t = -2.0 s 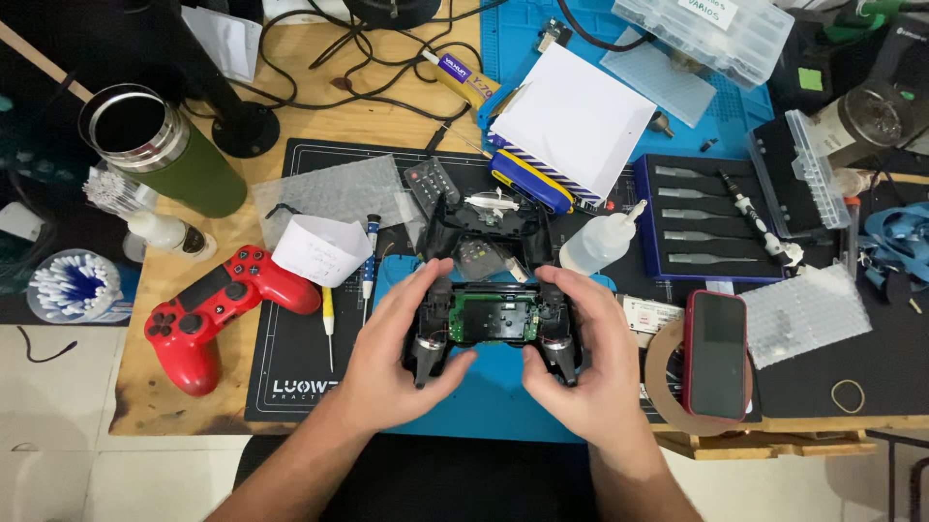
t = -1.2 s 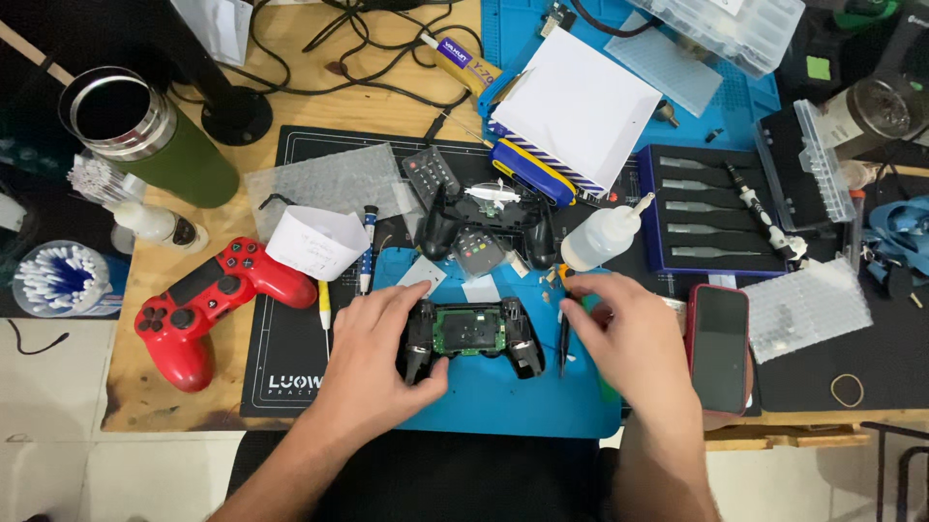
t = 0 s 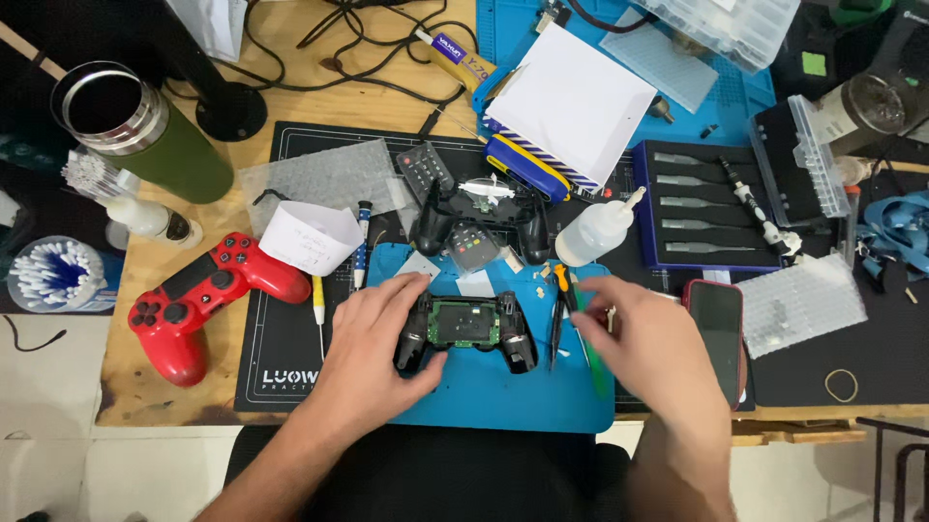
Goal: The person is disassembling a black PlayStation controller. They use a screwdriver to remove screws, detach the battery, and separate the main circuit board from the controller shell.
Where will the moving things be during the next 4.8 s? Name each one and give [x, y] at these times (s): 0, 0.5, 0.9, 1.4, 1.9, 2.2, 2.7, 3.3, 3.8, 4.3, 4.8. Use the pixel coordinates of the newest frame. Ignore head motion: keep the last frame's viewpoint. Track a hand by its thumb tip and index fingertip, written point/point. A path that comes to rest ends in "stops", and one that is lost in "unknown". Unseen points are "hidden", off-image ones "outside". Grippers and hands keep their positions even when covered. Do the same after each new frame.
opened black controller body: [466, 325] [464, 324] [474, 329] [484, 332] [480, 335] [473, 337] [469, 339] [464, 335] [459, 332] stops
orange and black screwdriver: [568, 293] [581, 284] [531, 315] [512, 301] [517, 308] [508, 307] [494, 307] hidden hidden hidden hidden
black plastic battery holder: [464, 320] [465, 321] [452, 328] [462, 319] [458, 320] [450, 318] [449, 316] [449, 319] [453, 313] stops
left hand: [444, 355]/[430, 276] [457, 377]/[439, 292] [492, 326]/[475, 328] [491, 324]/[493, 319] [486, 325]/[484, 329] [477, 319]/[480, 324] [482, 318]/[486, 319] [483, 319]/[480, 331] [492, 324]/[480, 316] [482, 319]/[481, 311] [489, 323]/[469, 318]
right hand: [579, 320]/[579, 292] [574, 305]/[583, 303] [508, 327]/[514, 318] [491, 312]/[506, 303] [499, 326]/[498, 311] [467, 322]/[508, 311] [480, 318]/[481, 297] [464, 309]/[489, 298] [479, 317]/[477, 301] [459, 316]/[493, 307] [489, 322]/[479, 311]

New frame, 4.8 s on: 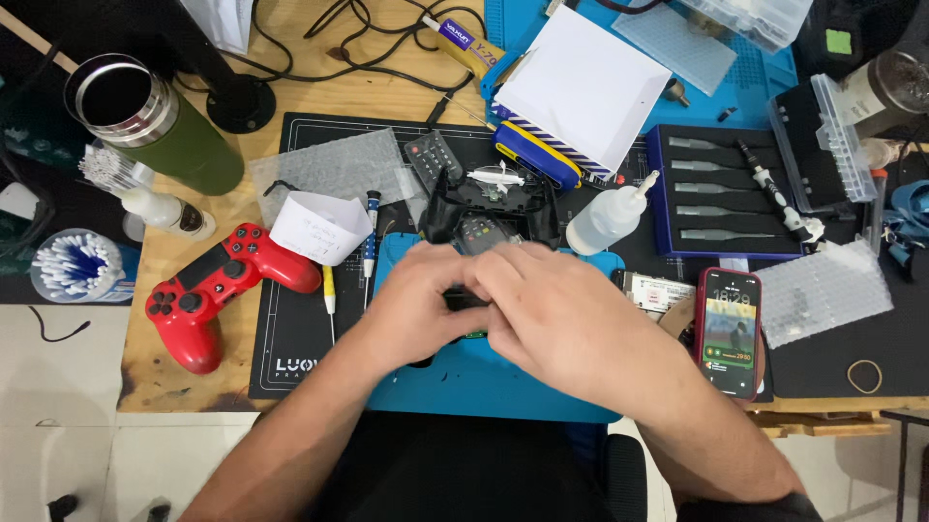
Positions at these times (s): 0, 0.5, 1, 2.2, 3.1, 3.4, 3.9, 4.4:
orange and black screwdriver: hidden hidden hidden [538, 278] [626, 257] [631, 263] [615, 267] [613, 267]
black plastic battery holder: [463, 302] [462, 304] [465, 313] [474, 308] [514, 266] [501, 259] [498, 279] [490, 284]
left hand: [500, 313]/[480, 308] [491, 313]/[479, 288] [472, 341]/[472, 300] [478, 332]/[469, 294] [508, 281]/[515, 242] [497, 279]/[497, 243] [490, 295]/[498, 260] [486, 301]/[487, 269]
right hand: [500, 312]/[489, 300] [493, 310]/[469, 286] [485, 305]/[500, 303] [515, 294]/[508, 268] [605, 262]/[614, 232] [611, 267]/[630, 221] [598, 273]/[610, 233] [596, 274]/[607, 231]

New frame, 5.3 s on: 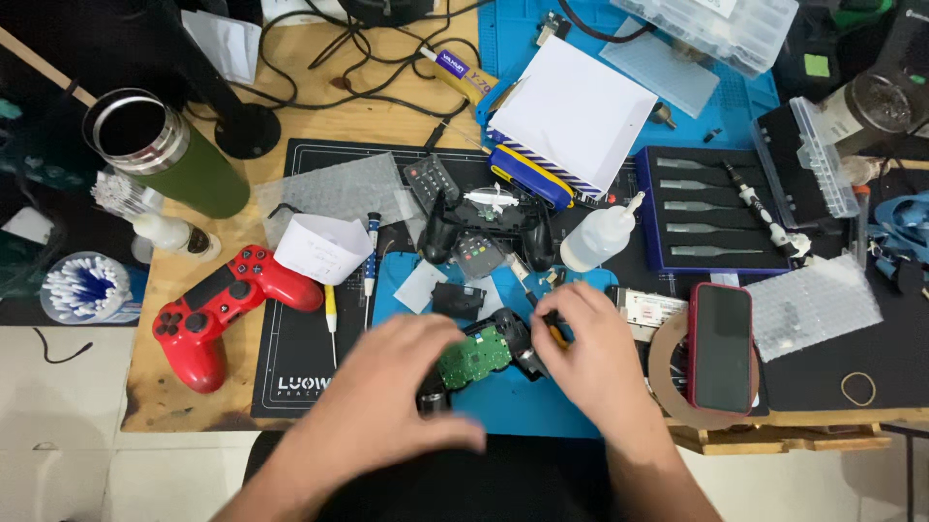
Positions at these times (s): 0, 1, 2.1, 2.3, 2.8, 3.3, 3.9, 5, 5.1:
orange and black screwdriver: [550, 325] [577, 280] stops
left hand: [488, 449]/[466, 339] [487, 453]/[489, 350] [463, 380]/[468, 333] [474, 384]/[465, 343] [460, 373]/[463, 329] stops
right hand: [539, 320]/[539, 322] outside [489, 368]/[488, 334] [488, 368]/[484, 332] [493, 327]/[490, 328] [492, 326]/[489, 333] [486, 320]/[487, 320] [493, 322]/[488, 329] [492, 322]/[487, 329]

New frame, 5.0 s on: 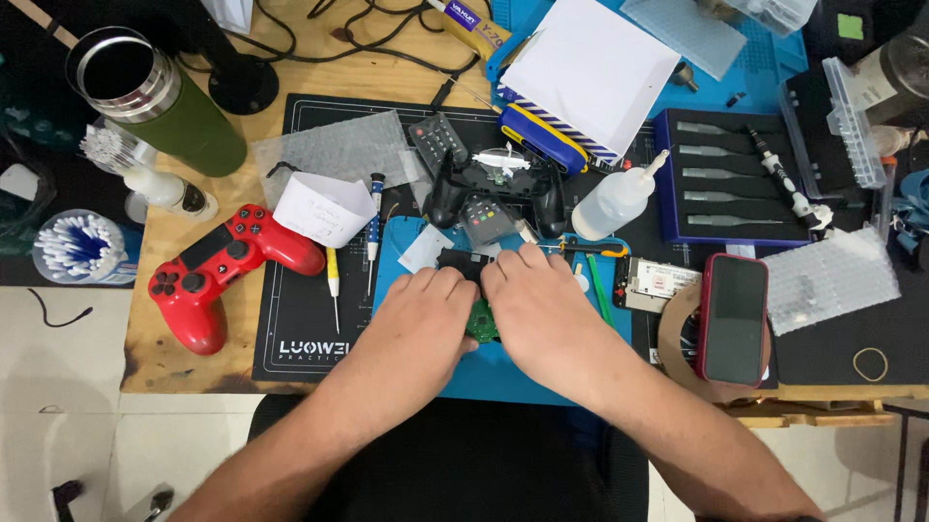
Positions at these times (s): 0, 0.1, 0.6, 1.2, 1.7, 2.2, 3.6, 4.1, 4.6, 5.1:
left hand: [467, 344]/[469, 300] [468, 345]/[470, 300] [469, 345]/[471, 299] [467, 336]/[471, 302] [464, 343]/[468, 299] [463, 341]/[470, 296] [443, 363]/[444, 308] [449, 378]/[441, 322] [457, 381]/[454, 289] [459, 342]/[461, 295]
right hand: [501, 290]/[495, 297] [501, 290]/[495, 297] [502, 284]/[488, 290] [509, 325]/[502, 297] [513, 339]/[509, 303] [527, 318]/[514, 272] [498, 343]/[488, 298] [475, 353]/[475, 301] [473, 352]/[482, 301] [493, 343]/[475, 285]

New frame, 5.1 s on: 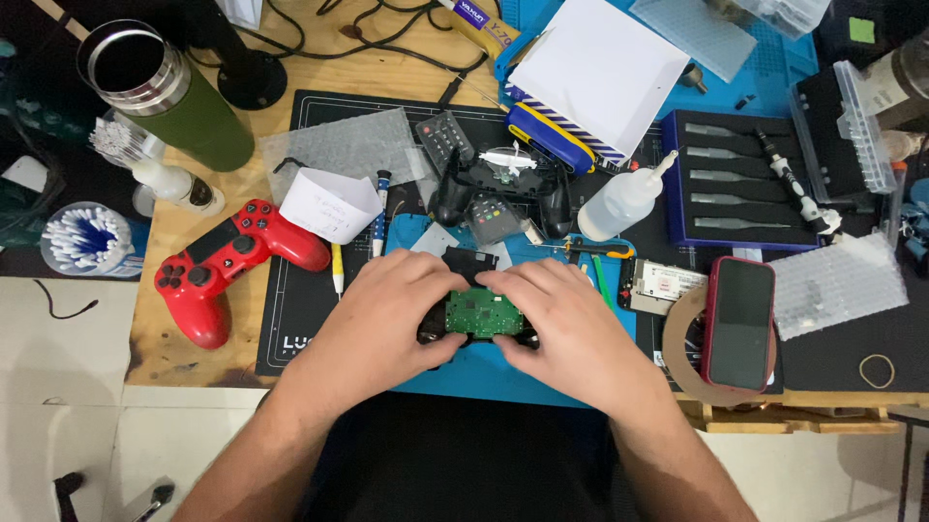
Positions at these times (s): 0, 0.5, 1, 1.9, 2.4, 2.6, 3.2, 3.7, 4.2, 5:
green circuit board: [482, 313] [489, 340] [485, 343] [484, 325] stops
left hand: [464, 340]/[467, 294] [463, 348]/[458, 346] [459, 360]/[464, 335] [459, 345]/[479, 305] [463, 354]/[473, 299] [467, 352]/[472, 305] [470, 354]/[471, 300] [461, 353]/[473, 293] [467, 357]/[469, 297] [472, 342]/[472, 298]
right hand: [498, 343]/[481, 283] [508, 343]/[512, 337] [524, 329]/[511, 307] [512, 348]/[502, 317] [505, 355]/[508, 303] [505, 349]/[513, 309] [516, 372]/[518, 295] [530, 369]/[549, 325] [533, 350]/[538, 319] [494, 340]/[490, 293]

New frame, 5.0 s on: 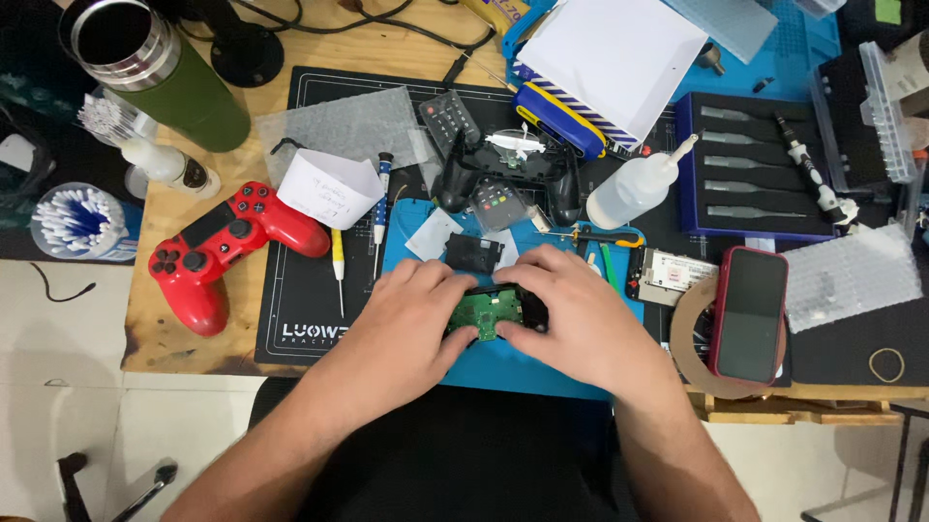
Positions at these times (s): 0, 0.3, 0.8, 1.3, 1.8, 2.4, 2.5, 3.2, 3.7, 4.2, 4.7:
opened black controller body: [489, 313] [489, 314] [490, 316] [492, 269] [496, 268] [492, 267] [491, 266] [492, 269] [489, 262] [477, 246] [472, 243]
green circuit board: [485, 312] [485, 315] [490, 320] [492, 274] [496, 272] [492, 271] [491, 270] [492, 274] [489, 265] [480, 249] [475, 247]
left hand: [476, 332]/[476, 287] [466, 330]/[472, 283] [467, 331]/[477, 285] [467, 266]/[460, 236] [467, 267]/[465, 229] [468, 275]/[469, 239] [466, 274]/[468, 238] [469, 278]/[472, 246] [463, 270]/[463, 237] [455, 259]/[441, 229] [452, 260]/[433, 232]
right hand: [499, 329]/[494, 281] [509, 329]/[501, 279] [507, 340]/[496, 296] [516, 270]/[529, 222] [518, 278]/[521, 231] [522, 268]/[514, 232] [521, 271]/[512, 228] [521, 287]/[515, 233] [516, 277]/[534, 208] [515, 268]/[528, 236] [507, 277]/[517, 232]

